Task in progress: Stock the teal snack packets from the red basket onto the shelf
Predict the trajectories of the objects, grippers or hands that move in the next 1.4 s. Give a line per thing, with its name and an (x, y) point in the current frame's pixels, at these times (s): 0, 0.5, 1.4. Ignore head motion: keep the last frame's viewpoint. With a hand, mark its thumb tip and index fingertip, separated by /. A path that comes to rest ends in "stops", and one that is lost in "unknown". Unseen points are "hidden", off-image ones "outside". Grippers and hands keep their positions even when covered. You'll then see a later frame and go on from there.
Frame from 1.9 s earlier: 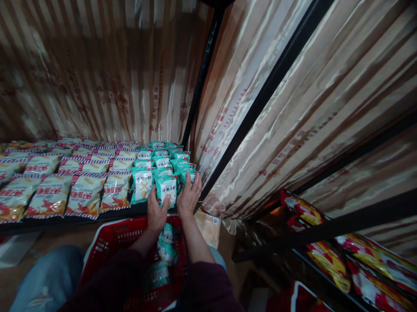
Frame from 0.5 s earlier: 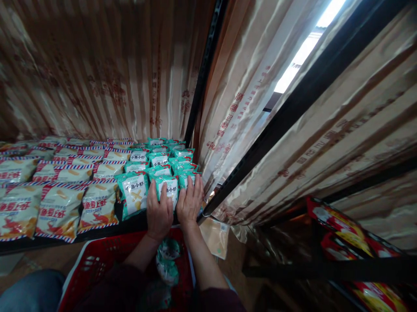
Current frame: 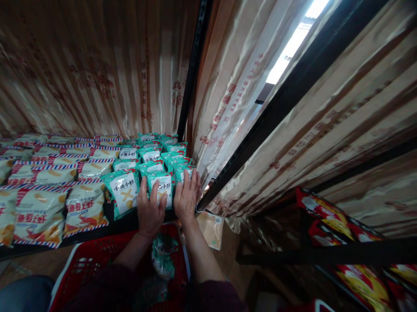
left hand: (165, 195)/(159, 181) (166, 197)/(167, 184) (147, 212)/(147, 195)
right hand: (180, 184)/(185, 171) (179, 187)/(185, 173) (151, 214)/(151, 198)

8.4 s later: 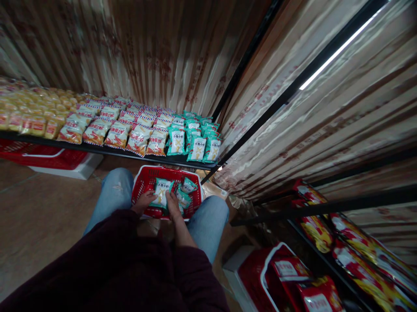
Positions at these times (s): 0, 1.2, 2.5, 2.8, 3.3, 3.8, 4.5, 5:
teal snack packet: (162, 192) (164, 189) (176, 171) (178, 164) (180, 154) (181, 145) stops
left hand: (160, 195)/(158, 194) (164, 190)/(162, 190) (170, 175)/(168, 166) (172, 170)/(168, 160) (174, 159)/(171, 149) (176, 150)/(172, 142) stops

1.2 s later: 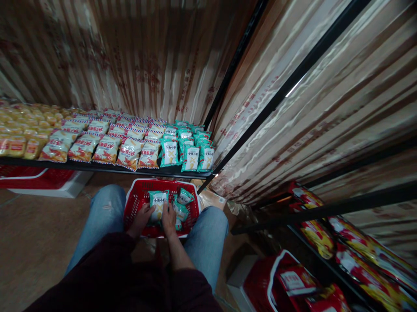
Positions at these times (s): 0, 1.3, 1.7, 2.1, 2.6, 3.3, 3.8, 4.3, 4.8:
teal snack packet: (158, 205) (170, 184) (172, 177) (174, 166) (173, 156) stops
left hand: (158, 206)/(157, 205) (164, 189)/(161, 179) (166, 184)/(161, 173) (167, 172)/(164, 162) (168, 163)/(164, 153) (168, 161)/(162, 151) (169, 161)/(164, 151) stops

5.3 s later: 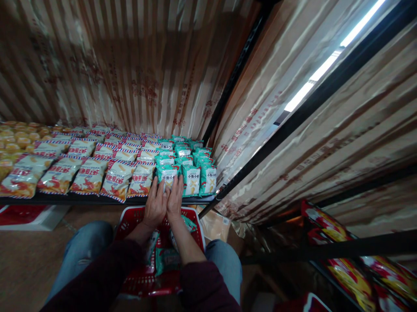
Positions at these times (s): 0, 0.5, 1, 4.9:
left hand: (165, 194)/(164, 180) (166, 191)/(164, 178) (165, 192)/(163, 178) (152, 254)/(146, 240)

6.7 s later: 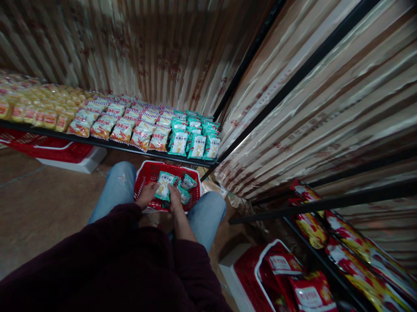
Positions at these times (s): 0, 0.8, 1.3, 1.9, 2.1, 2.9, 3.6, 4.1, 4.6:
teal snack packet: (166, 186) (162, 181) (163, 192) (163, 195) (164, 195) (159, 186) (161, 185) (167, 183) (174, 181)
left hand: (160, 183)/(160, 186) (168, 187)/(163, 180) (164, 191)/(166, 187) (167, 187)/(167, 186) (169, 182)/(167, 183) unknown

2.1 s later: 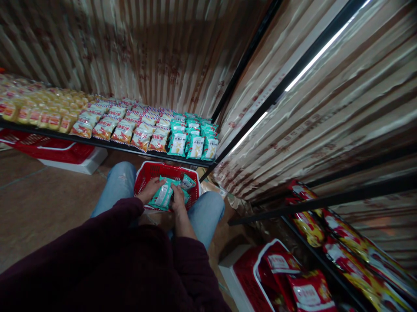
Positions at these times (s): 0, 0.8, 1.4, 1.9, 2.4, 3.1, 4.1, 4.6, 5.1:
teal snack packet: (163, 194) (159, 185) (160, 184) (167, 183) (173, 180) (178, 176) (198, 162) (199, 153) (198, 151)
right hand: (172, 184)/(173, 185) (166, 186)/(167, 182) (157, 193)/(163, 179) (165, 190)/(170, 180) (175, 184)/(179, 180) (181, 182)/(187, 176) (196, 166)/(208, 162) (198, 157)/(209, 152) (197, 156)/(207, 150)

